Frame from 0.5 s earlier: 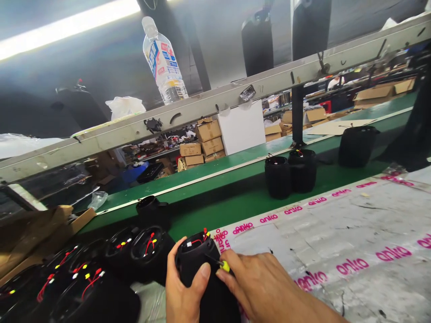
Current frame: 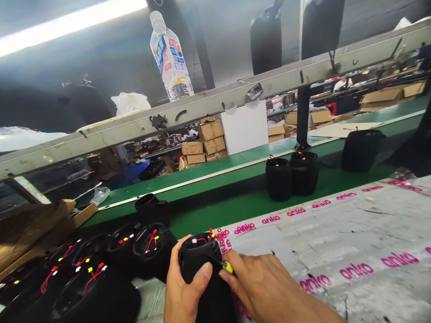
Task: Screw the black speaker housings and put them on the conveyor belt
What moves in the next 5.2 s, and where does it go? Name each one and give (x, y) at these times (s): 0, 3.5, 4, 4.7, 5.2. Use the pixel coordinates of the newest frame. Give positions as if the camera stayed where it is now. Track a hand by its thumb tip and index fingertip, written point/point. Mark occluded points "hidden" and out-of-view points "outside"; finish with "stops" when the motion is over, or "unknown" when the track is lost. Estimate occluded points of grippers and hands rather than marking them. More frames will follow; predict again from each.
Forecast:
black cylindrical speaker housing: (208, 283) (196, 284) (198, 285) (202, 285) (203, 287)
yellow and black utility knife: (228, 267) (225, 246) (229, 261) stops
right hand: (228, 273)/(227, 269) (207, 268)/(221, 255) (228, 269)/(227, 266) (228, 261)/(228, 265) (248, 261)/(242, 270)

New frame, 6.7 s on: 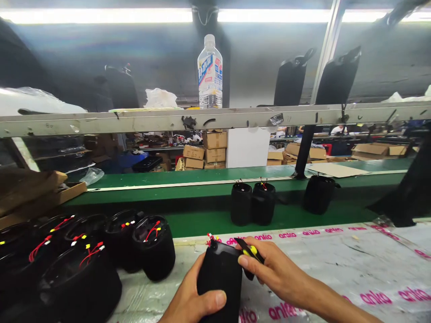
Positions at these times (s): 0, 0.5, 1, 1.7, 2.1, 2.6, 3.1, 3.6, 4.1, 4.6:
black cylindrical speaker housing: (220, 284) (213, 281) (211, 277) (216, 284) (194, 277) (194, 280) (194, 279) (198, 288) (200, 288) (204, 288)
yellow and black utility knife: (253, 252) (252, 245) (242, 253) (251, 260) (231, 270) (216, 262) (217, 263) (220, 267) (229, 256) (230, 266)
left hand: (223, 293)/(226, 247) (218, 282)/(218, 247) (214, 278)/(200, 242) (216, 270)/(212, 247) (206, 268)/(183, 234) (205, 262)/(183, 231) (207, 262)/(185, 233) (213, 263)/(188, 233) (206, 260)/(189, 234) (209, 267)/(197, 241)
right hand: (238, 257)/(240, 262) (243, 247)/(241, 240) (227, 256)/(226, 258) (236, 250)/(235, 245) (229, 277)/(220, 272) (224, 266)/(219, 262) (245, 264)/(224, 258) (248, 269)/(234, 269) (244, 255)/(236, 257) (238, 269)/(237, 267)

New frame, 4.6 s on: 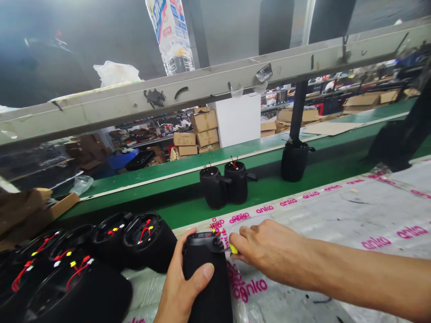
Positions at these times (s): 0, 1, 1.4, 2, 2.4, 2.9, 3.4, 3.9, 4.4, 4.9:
black cylindrical speaker housing: (208, 279) (210, 278) (198, 273) (190, 273) (191, 271) (189, 270) (198, 273) (197, 276) (203, 279) (204, 281)
yellow and black utility knife: (233, 249) (241, 239) (227, 254) (217, 254) (214, 256) (211, 258) (223, 254) (220, 253) (226, 254) (230, 258)
left hand: (209, 259)/(195, 232) (201, 269)/(197, 234) (199, 258)/(178, 231) (197, 254)/(170, 232) (197, 252)/(166, 234) (197, 253)/(169, 233) (195, 255)/(179, 232) (196, 258)/(182, 232) (202, 264)/(193, 234) (202, 266)/(195, 234)
right hand: (242, 249)/(240, 248) (237, 249)/(239, 249) (228, 263)/(232, 263) (219, 262)/(221, 262) (216, 263)/(220, 262) (213, 264)/(216, 265) (224, 260)/(226, 259) (231, 254)/(226, 255) (247, 253)/(236, 259) (232, 263)/(229, 255)

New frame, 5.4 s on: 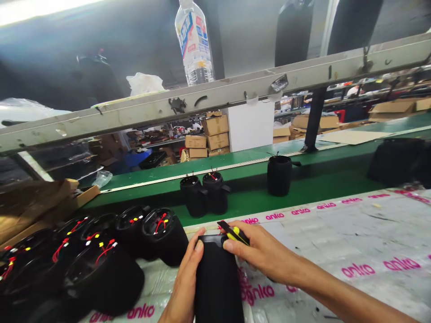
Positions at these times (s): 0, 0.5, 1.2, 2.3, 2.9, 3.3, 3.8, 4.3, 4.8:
black cylindrical speaker housing: (218, 280) (226, 268) (226, 265) (206, 272) (209, 273) (212, 270) (213, 270) (209, 272) (209, 271)
yellow and black utility knife: (236, 234) (260, 248) (260, 243) (233, 250) (238, 253) (237, 254) (235, 256) (232, 258) (232, 260)
left hand: (199, 240)/(201, 228) (228, 285)/(233, 245) (219, 261)/(215, 239) (213, 258)/(206, 230) (216, 260)/(212, 232) (220, 259)/(207, 230) (211, 250)/(211, 233) (210, 252)/(198, 231) (212, 254)/(198, 232)
right hand: (224, 243)/(223, 242) (240, 228)/(246, 238) (241, 227)/(241, 218) (233, 255)/(234, 254) (238, 257)/(241, 256) (242, 259)/(244, 256) (231, 262)/(235, 255) (234, 265)/(238, 261) (236, 265)/(238, 265)

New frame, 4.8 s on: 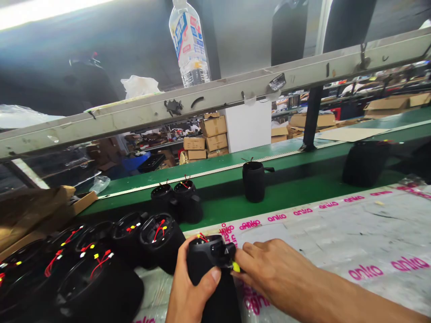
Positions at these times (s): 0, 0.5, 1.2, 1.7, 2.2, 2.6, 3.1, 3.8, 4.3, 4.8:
black cylindrical speaker housing: (212, 281) (210, 280) (206, 274) (206, 275) (204, 275) (202, 275) stops
yellow and black utility knife: (236, 267) (235, 269) (229, 265) (229, 268) (228, 268) (227, 270) (228, 270) (228, 268) (226, 271) (226, 271)
left hand: (215, 263)/(199, 238) (217, 262)/(194, 240) (207, 261)/(186, 233) (208, 259)/(184, 234) (209, 256)/(181, 235) (207, 255)/(177, 237) (207, 255)/(176, 239) (206, 255)/(173, 243) (190, 250)/(177, 241) (198, 253)/(175, 245)
right hand: (240, 272)/(243, 273) (258, 276)/(244, 274) (230, 273)/(233, 274) (230, 274)/(232, 275) (230, 273)/(232, 272) (229, 275)/(230, 273) (231, 273)/(232, 270) (227, 269)/(233, 275) (225, 274)/(231, 277) (227, 270)/(232, 276)

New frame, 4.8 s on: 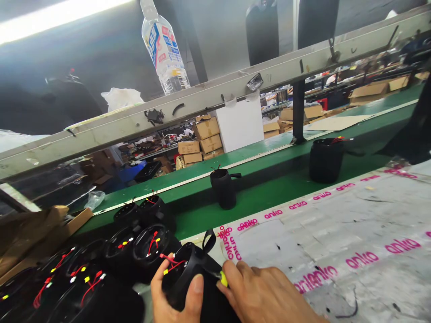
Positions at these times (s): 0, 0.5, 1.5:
left hand: (194, 264)/(171, 257) (176, 266)/(170, 256) (186, 268)/(171, 261)

